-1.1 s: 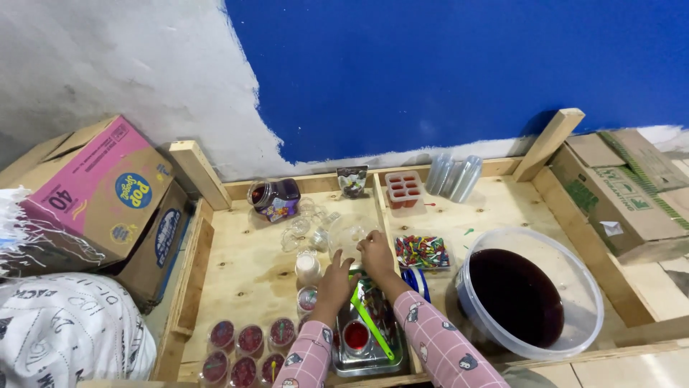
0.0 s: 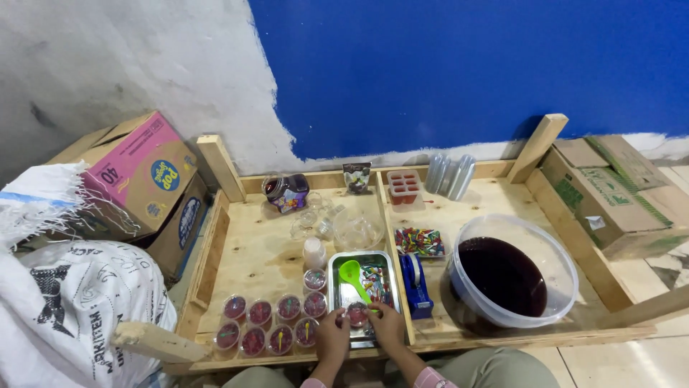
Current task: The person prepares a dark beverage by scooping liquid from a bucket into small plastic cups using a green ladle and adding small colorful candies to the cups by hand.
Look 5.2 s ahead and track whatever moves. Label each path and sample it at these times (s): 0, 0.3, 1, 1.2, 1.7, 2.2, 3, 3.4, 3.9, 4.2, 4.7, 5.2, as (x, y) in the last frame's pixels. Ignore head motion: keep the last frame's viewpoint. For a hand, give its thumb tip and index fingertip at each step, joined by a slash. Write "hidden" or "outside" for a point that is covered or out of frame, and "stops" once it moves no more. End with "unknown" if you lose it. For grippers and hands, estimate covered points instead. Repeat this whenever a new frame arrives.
left hand: (345, 320)/(342, 311) (346, 319)/(342, 311) (346, 319)/(345, 308) (348, 319)/(346, 307) (348, 323)/(343, 302) (348, 320)/(346, 307) (348, 319)/(346, 306) (348, 319)/(345, 307) (347, 321)/(344, 305) (346, 322)/(343, 312) (345, 303)/(344, 298) (351, 299)/(350, 291)
right hand: (366, 313)/(370, 307) (365, 314)/(370, 307) (365, 315)/(365, 303) (368, 317)/(363, 297) (369, 316)/(371, 308) (371, 314)/(370, 313) (372, 314)/(370, 300) (371, 315)/(361, 301) (366, 317)/(363, 302) (365, 319)/(366, 306) (369, 304)/(370, 297) (373, 293)/(371, 297)

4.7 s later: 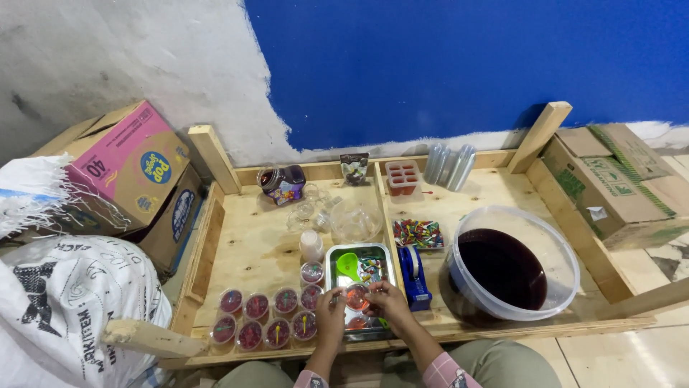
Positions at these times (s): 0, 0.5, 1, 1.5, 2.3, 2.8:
left hand: (345, 296)/(344, 290) (351, 293)/(349, 284) (350, 293)/(350, 283) (351, 291)/(349, 281) (366, 303)/(355, 280) (373, 308)/(363, 282)
right hand: (369, 297)/(370, 290) (373, 286)/(371, 290) (376, 286)/(365, 291) (374, 286)/(366, 289) (378, 284)/(365, 296) (383, 279)/(369, 288)

